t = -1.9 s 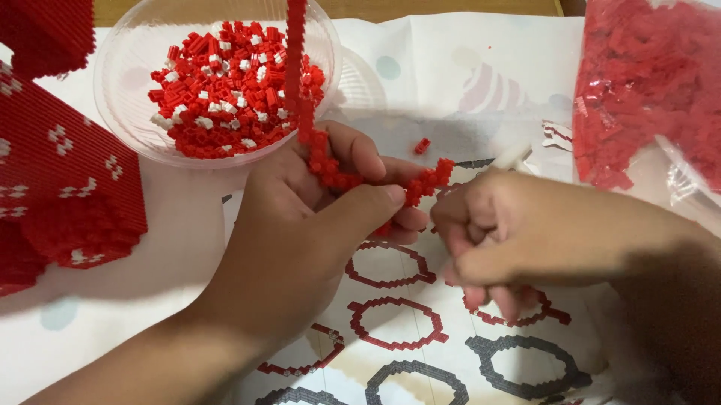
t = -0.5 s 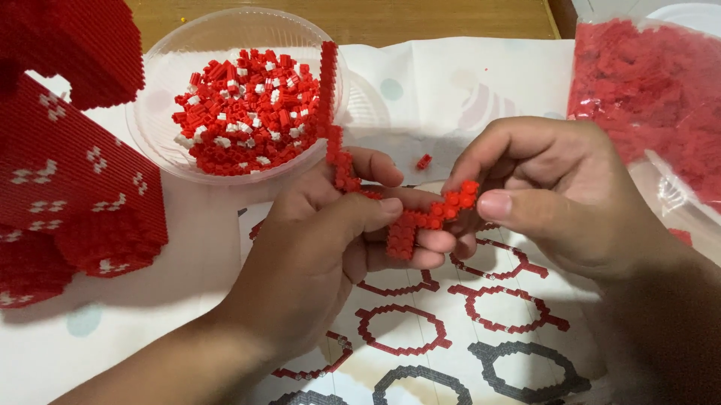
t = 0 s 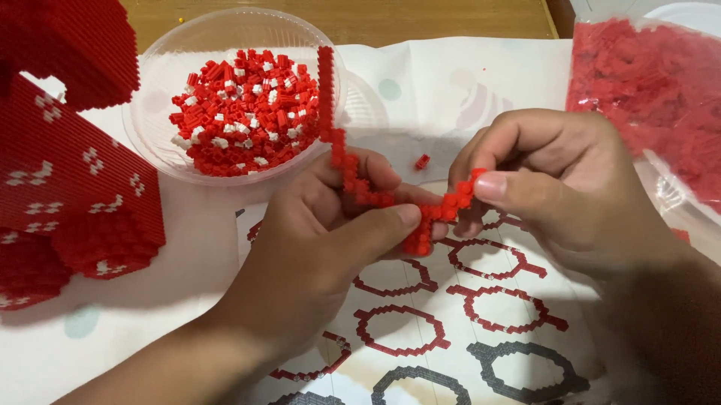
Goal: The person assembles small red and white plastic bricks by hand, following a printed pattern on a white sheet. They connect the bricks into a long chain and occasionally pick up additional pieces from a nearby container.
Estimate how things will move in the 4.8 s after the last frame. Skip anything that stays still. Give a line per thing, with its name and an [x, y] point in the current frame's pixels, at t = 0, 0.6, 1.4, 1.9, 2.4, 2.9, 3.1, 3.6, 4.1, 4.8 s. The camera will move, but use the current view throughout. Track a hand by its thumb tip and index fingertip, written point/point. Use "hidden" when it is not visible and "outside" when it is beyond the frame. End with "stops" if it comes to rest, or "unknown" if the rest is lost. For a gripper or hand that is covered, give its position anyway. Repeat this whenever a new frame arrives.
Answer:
red brick chain: [363, 197] [363, 196] [424, 283] [442, 287] [441, 282] [437, 281] [445, 285] [437, 285] [441, 286] [456, 302]
small white mallet: hidden hidden [548, 212] [566, 304] outside [560, 339] [560, 326] [547, 329] [666, 360] [700, 270]
left hand: [412, 209]/[399, 191] [418, 217]/[382, 174] [437, 306]/[451, 271] [452, 311]/[446, 303] [457, 301]/[455, 299] [460, 303]/[456, 297] [459, 308]/[457, 294] [456, 306]/[456, 301] [452, 301]/[453, 303] [470, 323]/[476, 317]
right hand: [471, 183]/[472, 192] [450, 216]/[442, 208] [595, 251]/[602, 232] [638, 363]/[629, 307] outside outside/[584, 389] outside/[583, 374] [587, 394]/[572, 387] outside/[682, 404] outside/[688, 332]

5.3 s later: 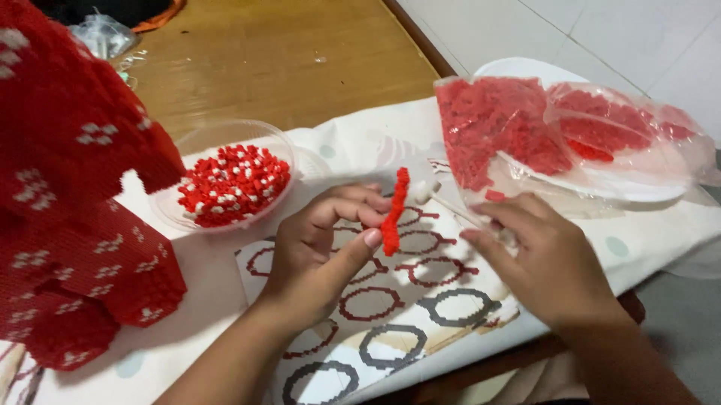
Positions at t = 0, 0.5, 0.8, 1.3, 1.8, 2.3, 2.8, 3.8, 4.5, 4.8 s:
red brick chain: [393, 219] [353, 185] [389, 196] [426, 217] [341, 213] [347, 225] [355, 163] [346, 220] [316, 199] [310, 202]
small white mallet: [457, 211] [426, 194] [426, 194] [426, 194] [426, 194] [426, 194] [426, 194] [426, 194] [426, 194] hidden
left hand: [378, 232]/[377, 225] [343, 201]/[347, 194] [374, 217]/[376, 213] [384, 229]/[343, 181] [354, 221]/[368, 221] [350, 239]/[361, 231] [353, 252]/[380, 249] [368, 233]/[364, 221] [349, 215]/[336, 197] [341, 209]/[335, 198]
right hand: [468, 237]/[472, 203] [390, 246]/[385, 195] [391, 245]/[400, 208] [445, 213]/[448, 218] [409, 176]/[419, 156] [262, 190]/[267, 196] [266, 190]/[270, 190] [247, 172]/[240, 169] [383, 200]/[372, 184] [386, 209]/[374, 192]

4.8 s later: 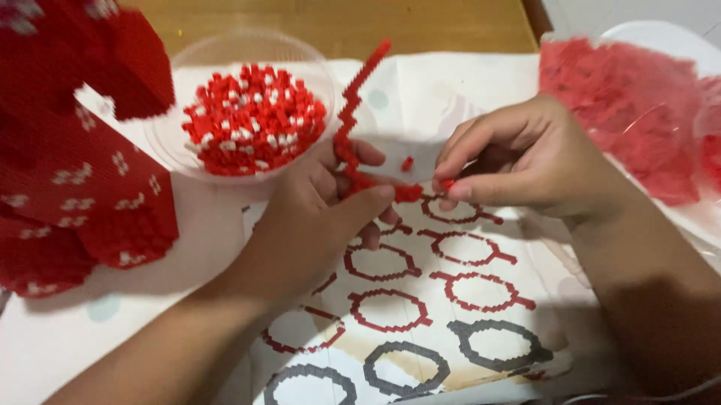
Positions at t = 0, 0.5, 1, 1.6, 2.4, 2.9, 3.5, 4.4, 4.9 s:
red brick chain: [349, 166] [339, 167] [337, 164] [337, 165] [337, 172] [337, 174] [334, 167] [339, 160] [362, 189]
small red brick: [447, 186] [424, 194] [425, 188] [422, 186] [418, 194] [414, 198] [421, 194] [420, 186] [450, 151]
left hand: [388, 187]/[382, 168] [393, 189]/[363, 169] [386, 187]/[364, 170] [395, 188]/[362, 167] [403, 201]/[358, 174] [400, 202]/[357, 174] [381, 178]/[358, 168] [364, 160]/[363, 165] [410, 201]/[428, 160]
right hand: [451, 203]/[440, 175] [422, 208]/[423, 180] [427, 198]/[424, 174] [421, 204]/[427, 170] [413, 209]/[423, 181] [408, 216]/[416, 190] [420, 211]/[424, 182] [419, 197]/[425, 177] [449, 151]/[453, 143]

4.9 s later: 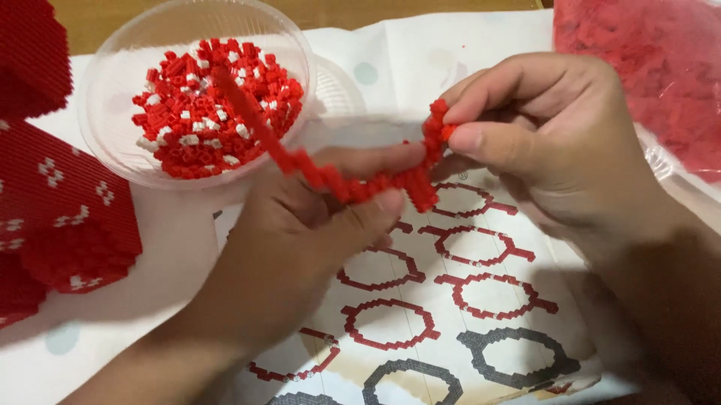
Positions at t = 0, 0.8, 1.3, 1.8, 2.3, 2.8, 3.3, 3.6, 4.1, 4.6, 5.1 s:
red brick chain: [340, 188] [338, 185] [309, 179] [293, 183] [301, 202] [313, 200] [312, 201] [309, 200] [312, 202] stops
small red brick: [448, 133] [455, 126] [425, 187] [443, 150] [440, 173] [438, 188] [445, 180] [445, 168] [441, 170] [439, 171] [435, 173]
left hand: [399, 203]/[421, 147] [416, 216]/[422, 154] [363, 169]/[397, 178] [375, 176]/[396, 158] [396, 206]/[403, 186] [400, 209]/[410, 153] [403, 208]/[416, 165] [402, 205]/[418, 157] [403, 206]/[421, 157] [405, 210]/[423, 160] [406, 209]/[415, 167]
right hand: [447, 134]/[452, 122] [454, 135]/[460, 113] [423, 198]/[423, 178] [448, 163]/[443, 137] [452, 192]/[451, 156] [444, 202]/[441, 173] [448, 196]/[456, 162] [450, 189]/[463, 153] [447, 191]/[458, 159] [442, 193]/[456, 162] [433, 191]/[451, 173]

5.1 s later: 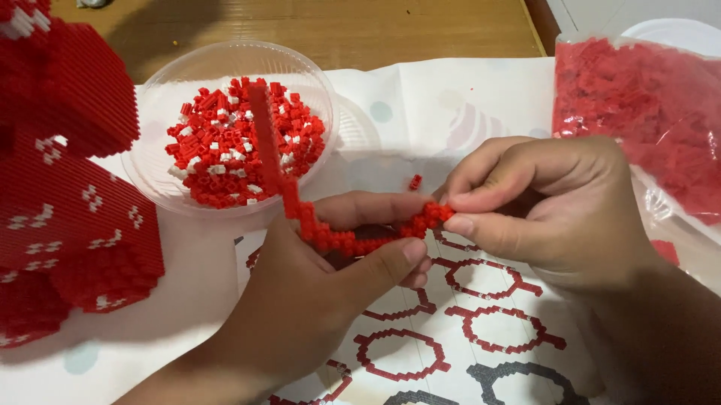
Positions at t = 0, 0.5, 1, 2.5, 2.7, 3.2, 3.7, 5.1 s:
red brick chain: [332, 240] [332, 240] [331, 240] [345, 277] [336, 290] [330, 315] [331, 321] [344, 252]
small red brick: [446, 213] [450, 210] [448, 212] [475, 264] [482, 281] [487, 302] [486, 300] [467, 245]
left hand: [420, 246]/[428, 206] [418, 244]/[434, 199] [418, 244]/[434, 202] [438, 282]/[460, 245] [444, 290]/[466, 257] [451, 305]/[470, 284] [442, 306]/[476, 289] [431, 261]/[425, 223]
right hand: [444, 228]/[461, 214] [455, 227]/[468, 212] [450, 228]/[464, 212] [463, 279]/[478, 245] [474, 294]/[486, 265] [489, 323]/[488, 263] [487, 313]/[486, 271] [463, 264]/[461, 227]

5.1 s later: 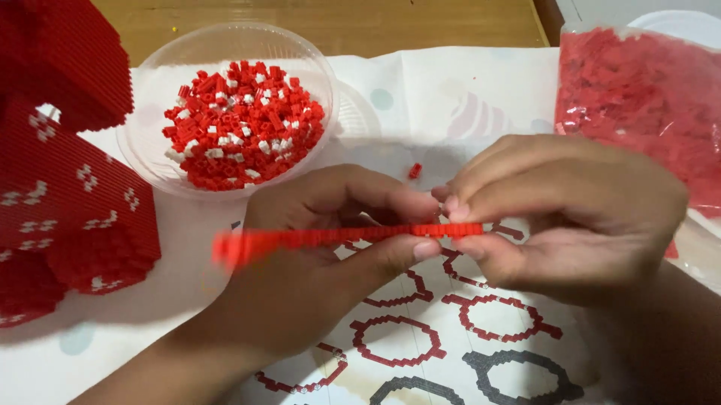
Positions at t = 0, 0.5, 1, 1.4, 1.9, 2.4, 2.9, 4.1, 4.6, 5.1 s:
red brick chain: [344, 235] [358, 198] [356, 201] [348, 195] [294, 186] [336, 185] [352, 185] [362, 187] [362, 183] [357, 202]
small red brick: [467, 230] [447, 227] [445, 226] [437, 214] hidden hidden hidden hidden hidden hidden
left hand: [431, 245]/[427, 207] [424, 241]/[409, 159] [425, 240]/[417, 169] [421, 228]/[388, 206] [373, 195]/[360, 195] [395, 215]/[360, 194] [412, 228]/[377, 218] [396, 224]/[394, 202] [393, 220]/[390, 199] [393, 241]/[372, 228]
right hand: [463, 249]/[462, 212] [453, 233]/[460, 252] [448, 230]/[454, 262] [441, 220]/[433, 216] [458, 126]/[454, 133] [435, 167]/[428, 154] [618, 228]/[593, 226] [607, 221]/[565, 181] [650, 278]/[582, 211] [621, 256]/[615, 300]

